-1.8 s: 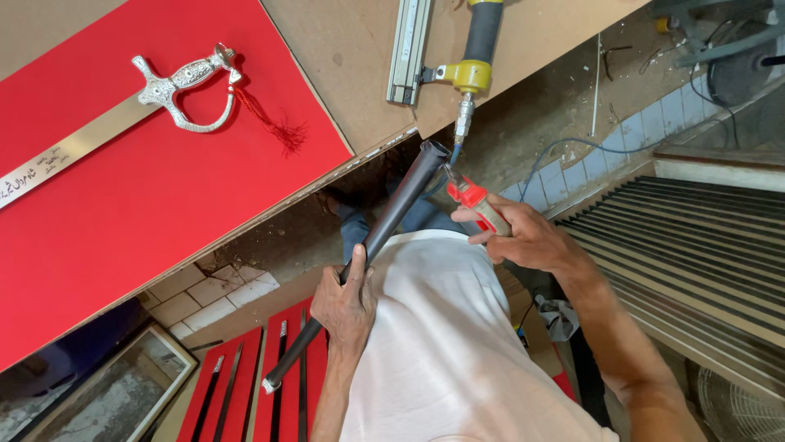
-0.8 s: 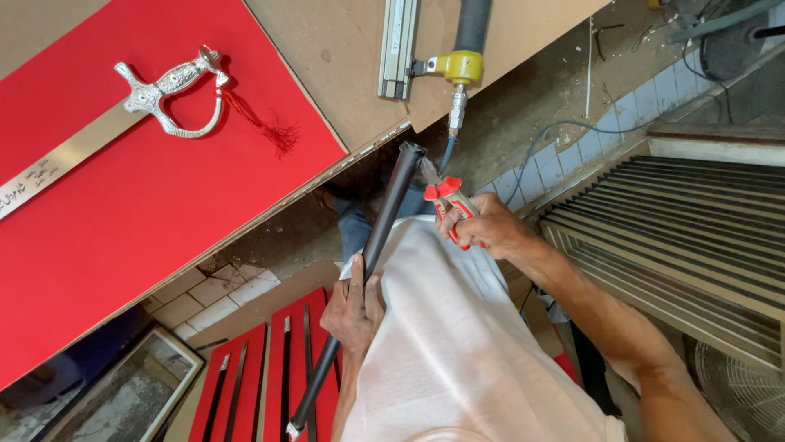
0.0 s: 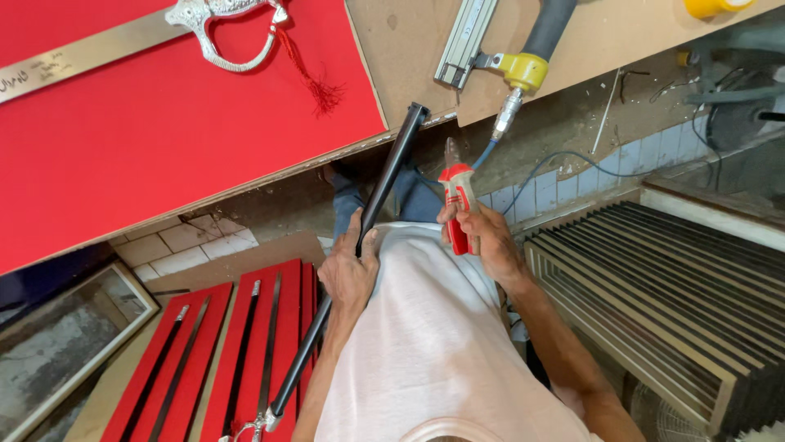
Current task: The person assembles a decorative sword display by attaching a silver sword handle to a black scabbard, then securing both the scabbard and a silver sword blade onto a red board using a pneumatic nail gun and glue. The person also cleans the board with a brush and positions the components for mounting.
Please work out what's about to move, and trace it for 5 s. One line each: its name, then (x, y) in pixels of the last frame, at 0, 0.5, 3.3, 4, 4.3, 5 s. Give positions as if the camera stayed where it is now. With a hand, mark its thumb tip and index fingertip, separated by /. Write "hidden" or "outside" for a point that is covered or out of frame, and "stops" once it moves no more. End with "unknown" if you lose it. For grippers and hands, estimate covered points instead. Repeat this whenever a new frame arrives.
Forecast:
black scabbard: (352, 260) (355, 263) hidden (383, 266) (405, 284) (337, 282)
red-handled pliers: (457, 190) (463, 168) outside stops
silver scabbard tip cap: hidden hidden outside (264, 64) (309, 95) (155, 97)
left hand: (372, 231)/(357, 209) (382, 236)/(364, 214) outside (291, 84)/(294, 72) (338, 128)/(340, 108) (201, 144)/(198, 105)
right hand: (467, 217)/(448, 220) (454, 194)/(443, 194) (473, 66)/(452, 58) (364, 252)/(364, 219) (380, 265)/(386, 231) (305, 268)/(308, 231)

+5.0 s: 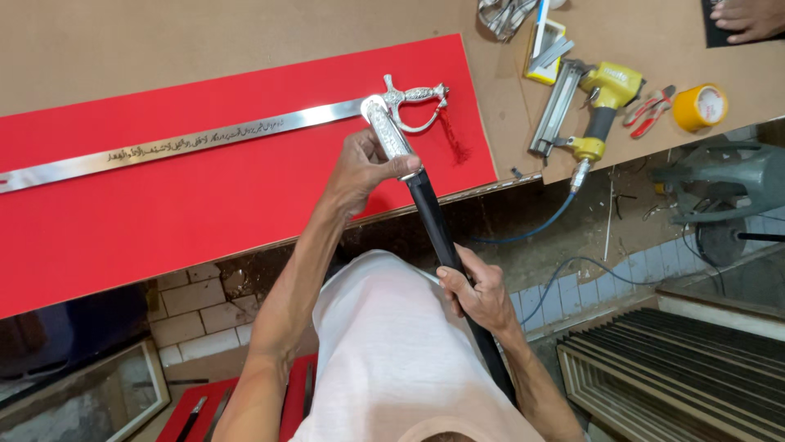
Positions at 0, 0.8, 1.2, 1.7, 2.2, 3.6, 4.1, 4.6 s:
black scabbard: (464, 289) (450, 310) (457, 310) (473, 314) (485, 308) (227, 263) (255, 213) (257, 219)
silver scabbard tip cap: (390, 136) (402, 168) (370, 173) (385, 190) (398, 195) hidden (55, 247) (65, 261)
left hand: (414, 163)/(405, 146) (413, 191)/(418, 169) (354, 133)/(377, 168) (391, 156)/(392, 187) (428, 171)/(414, 198) outside (47, 287)/(27, 281) (88, 282)/(69, 260)
right hand: (442, 272)/(439, 249) (423, 235)/(412, 228) (424, 225)/(413, 232) (414, 236)/(421, 211) (418, 233)/(417, 212) (427, 223)/(434, 206) (437, 192)/(436, 158) (441, 193)/(441, 163)

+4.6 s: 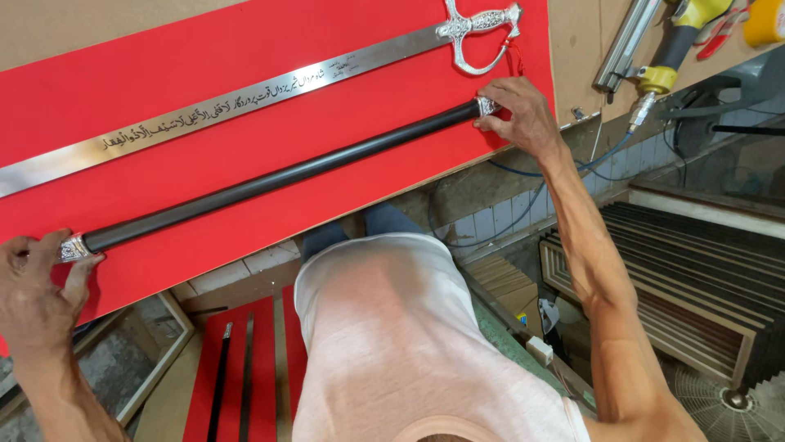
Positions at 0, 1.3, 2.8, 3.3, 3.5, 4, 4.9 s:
black scabbard: (276, 179) (305, 193) (308, 162) (287, 179) (291, 173) (307, 164) (396, 162)
silver scabbard tip cap: (55, 253) hidden (68, 264) (80, 251) (80, 251) (80, 251) hidden
yellow pneumatic nail gun: (662, 34) (662, 34) (662, 34) (662, 34) (662, 34) (668, 36) (646, 230)
left hand: (92, 269)/(60, 251) (76, 255)/(82, 289) (109, 258)/(71, 245) (290, 190)/(274, 167) (299, 179)/(289, 159) (286, 153)/(256, 125) (269, 15)/outside
right hand: (480, 127)/(485, 92) (510, 111)/(519, 111) (496, 103)/(501, 80) (490, 112)/(493, 80) (486, 112)/(490, 80) (656, 56)/(675, 37) (635, 233)/(630, 216)

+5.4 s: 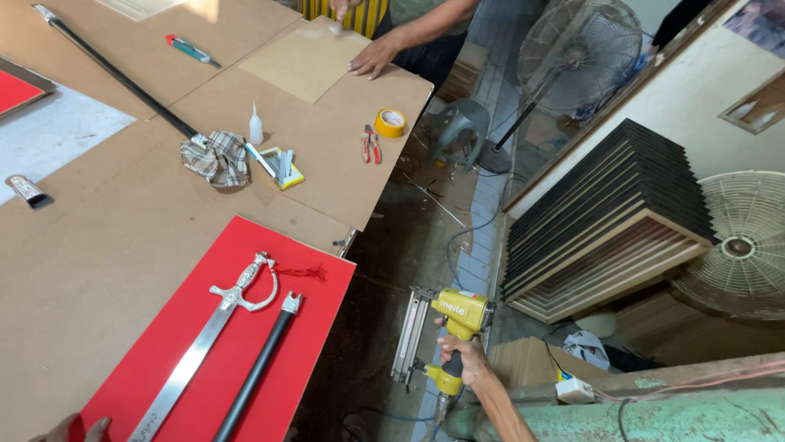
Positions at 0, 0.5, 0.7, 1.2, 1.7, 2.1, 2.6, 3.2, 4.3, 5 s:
black scabbard: (239, 408) outside outside outside outside outside outside outside outside outside
yellow pneumatic nail gun: (448, 335) (436, 338) (432, 346) (430, 338) (419, 340) (419, 345) (407, 335) (317, 359) (292, 391) outside
red board with mounted silver sword: (202, 374) outside outside outside outside outside outside (143, 408) (92, 419) outside
left hand: (98, 374)/(63, 372) (280, 421)/(209, 411) (277, 424)/(209, 410) outside/(213, 412) outside/(216, 411) (281, 426)/(218, 416) outside/(217, 412) outside/(171, 393) (209, 440)/(166, 393) outside/(167, 405)
right hand: (443, 342)/(438, 323) (435, 349)/(425, 331) (436, 356)/(423, 338) (438, 346)/(426, 331) (426, 348)/(416, 333) (427, 356)/(414, 337) (413, 354)/(400, 338) (332, 379)/(313, 367) (310, 403)/(295, 391) outside/(290, 438)

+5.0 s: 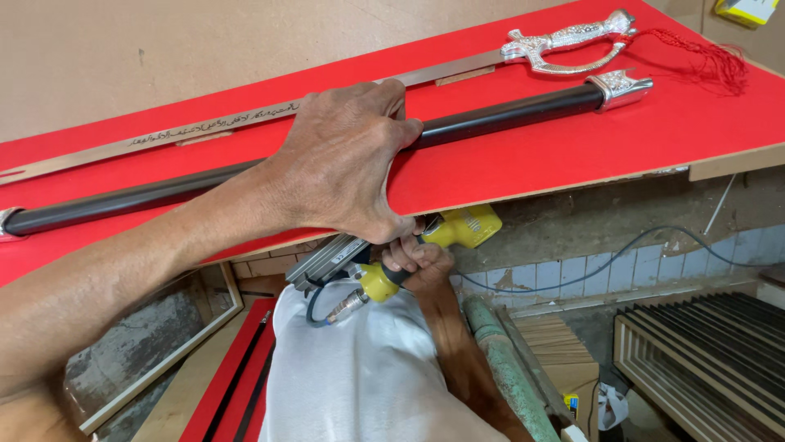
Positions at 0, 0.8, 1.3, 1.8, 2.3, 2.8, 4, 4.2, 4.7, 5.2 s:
black scabbard: (307, 162) (314, 159) (323, 161) (321, 161) (335, 199) (353, 195) (329, 153) (335, 148) (337, 146) (317, 148)
silver scabbard tip cap: (7, 223) hidden hidden hidden (99, 281) (149, 260) outside outside outside outside
yellow pneumatic nail gun: (417, 246) (456, 241) (541, 212) (539, 213) (571, 274) (577, 344) (394, 244) (394, 245) (393, 243) (362, 252)
red board with mounted silver sword: (319, 138) (329, 136) (349, 136) (348, 135) (317, 166) (337, 160) (300, 144) (306, 136) (308, 136) (289, 140)
left hand: (394, 217)/(397, 139) (392, 222)/(404, 136) (385, 225)/(416, 120) (384, 221)/(417, 121) (414, 244)/(430, 162) (322, 261)/(310, 217) (217, 268)/(228, 169) (213, 268)/(227, 168) (213, 265)/(231, 167) (213, 261)/(226, 169)
right hand: (422, 254)/(424, 243) (452, 251)/(453, 230) (530, 224)/(537, 197) (532, 220)/(541, 200) (570, 293)/(581, 273) (575, 352)/(585, 338) (394, 257)/(394, 233) (395, 252)/(395, 231) (397, 249)/(398, 237) (364, 259)/(362, 240)

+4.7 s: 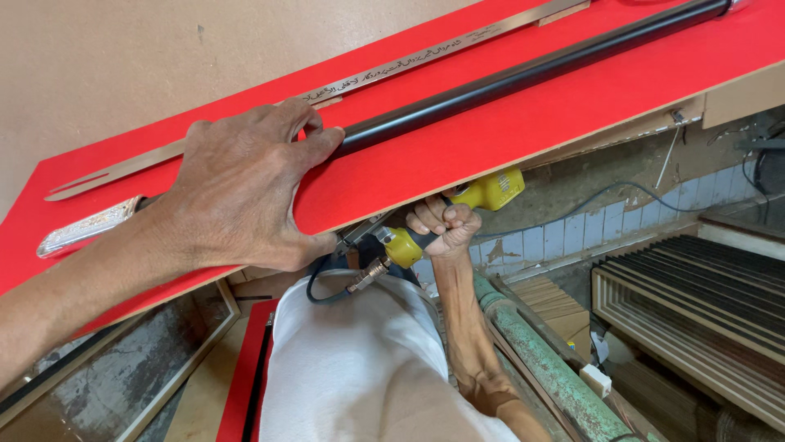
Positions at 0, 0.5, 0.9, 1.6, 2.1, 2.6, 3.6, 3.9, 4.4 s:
black scabbard: (442, 107) (436, 107) (405, 115) (435, 147) (449, 144) (422, 160) (351, 120) (351, 117) (363, 114)
silver scabbard tip cap: (88, 227) (83, 232) (87, 220) (225, 220) (251, 217) (228, 216) (197, 201) (200, 199) (209, 197)
yellow pneumatic nail gun: (448, 211) (420, 223) (379, 248) (430, 283) (492, 297) (442, 270) (305, 288) (297, 292) (293, 296)
red board with mounted silver sword: (411, 98) (404, 101) (381, 116) (403, 119) (425, 118) (388, 134) (319, 123) (318, 119) (328, 113)
left hand: (319, 241)/(322, 139) (325, 236)/(325, 140) (322, 217)/(305, 182) (396, 230)/(390, 182) (328, 258)/(306, 204) (269, 290)/(239, 202) (235, 316)/(207, 184) (229, 312)/(207, 185) (232, 307)/(211, 187)
right hand: (451, 217)/(454, 204) (422, 230)/(420, 211) (393, 253)/(387, 231) (442, 290)/(441, 270) (494, 306)/(499, 288) (439, 289)/(442, 270) (320, 279)/(310, 271) (315, 283)/(309, 277) (304, 284)/(305, 284)

